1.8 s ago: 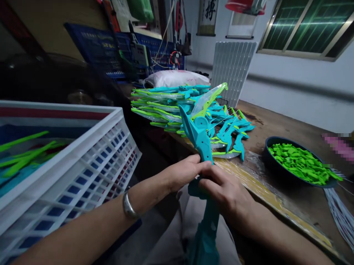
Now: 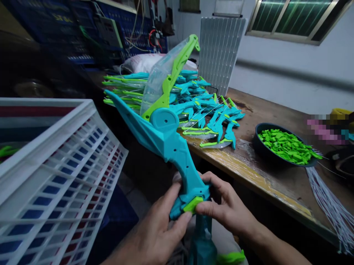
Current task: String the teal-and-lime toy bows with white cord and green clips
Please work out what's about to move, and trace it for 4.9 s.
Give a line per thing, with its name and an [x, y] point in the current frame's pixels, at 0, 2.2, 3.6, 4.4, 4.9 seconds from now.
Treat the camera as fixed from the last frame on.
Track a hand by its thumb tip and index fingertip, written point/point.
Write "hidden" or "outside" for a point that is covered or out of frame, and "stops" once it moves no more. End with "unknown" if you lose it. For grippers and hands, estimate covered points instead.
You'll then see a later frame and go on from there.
teal-and-lime toy bow: [192, 197] [183, 192] hidden [182, 200] [183, 201]
left hand: [193, 205]/[192, 177] [165, 185]/[168, 181] unknown
right hand: [194, 209]/[193, 190] [261, 144]/[264, 142] [263, 129]/[261, 132] [189, 191]/[191, 197] [189, 191]/[191, 198]

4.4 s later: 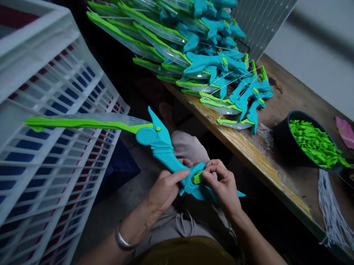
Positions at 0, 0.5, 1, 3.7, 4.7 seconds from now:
teal-and-lime toy bow: [194, 179] [194, 179] [196, 180] [215, 185] [238, 222]
small green clip: hidden hidden hidden [214, 187] [241, 230]
white cord: hidden hidden hidden [324, 201] [237, 194]
left hand: [194, 169]/[190, 163] [194, 169]/[190, 163] [199, 181]/[193, 166] [216, 171]/[214, 169] [240, 212]/[240, 213]
right hand: [202, 172]/[204, 177] [202, 171]/[203, 178] [202, 174]/[206, 167] [316, 201]/[322, 203] [247, 185]/[236, 188]

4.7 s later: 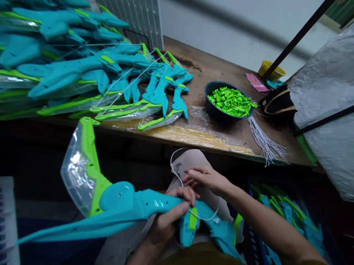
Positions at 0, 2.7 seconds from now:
teal-and-lime toy bow: [189, 213] [123, 205]
white cord: [184, 188] [248, 174]
right hand: [185, 174]/[185, 181] [215, 162]/[212, 165]

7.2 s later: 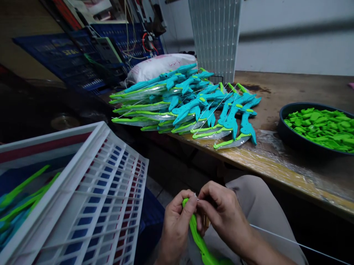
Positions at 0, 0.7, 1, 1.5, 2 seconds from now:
white cord: [265, 231] [287, 244] [276, 237] [263, 230] [263, 230]
right hand: [200, 198]/[202, 206] [198, 201]/[203, 205] [198, 198]/[202, 206] [206, 201]/[200, 206] [199, 203]/[195, 204]

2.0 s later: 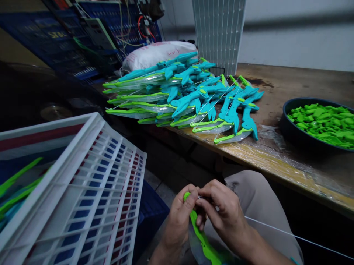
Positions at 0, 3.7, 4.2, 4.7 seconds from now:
right hand: [200, 198]/[195, 199] [323, 129]/[327, 126] unknown

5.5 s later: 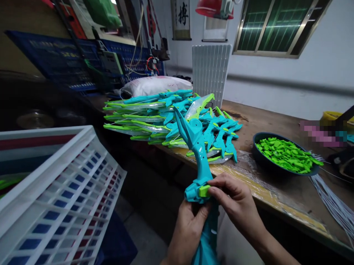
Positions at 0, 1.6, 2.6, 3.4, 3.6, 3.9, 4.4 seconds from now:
teal-and-lime toy bow: [200, 190] [218, 194] hidden [239, 185] [238, 186] [239, 187] [238, 194]
small green clip: [204, 191] [219, 198] hidden hidden hidden hidden hidden
small green clip: hidden hidden hidden [246, 184] [244, 184] [246, 189] [247, 197]
right hand: [209, 187]/[206, 188] [223, 198]/[219, 187] [283, 156]/[286, 155] [252, 190]/[250, 192] [252, 191]/[248, 191] [261, 200]/[247, 191] [248, 200]/[244, 184]

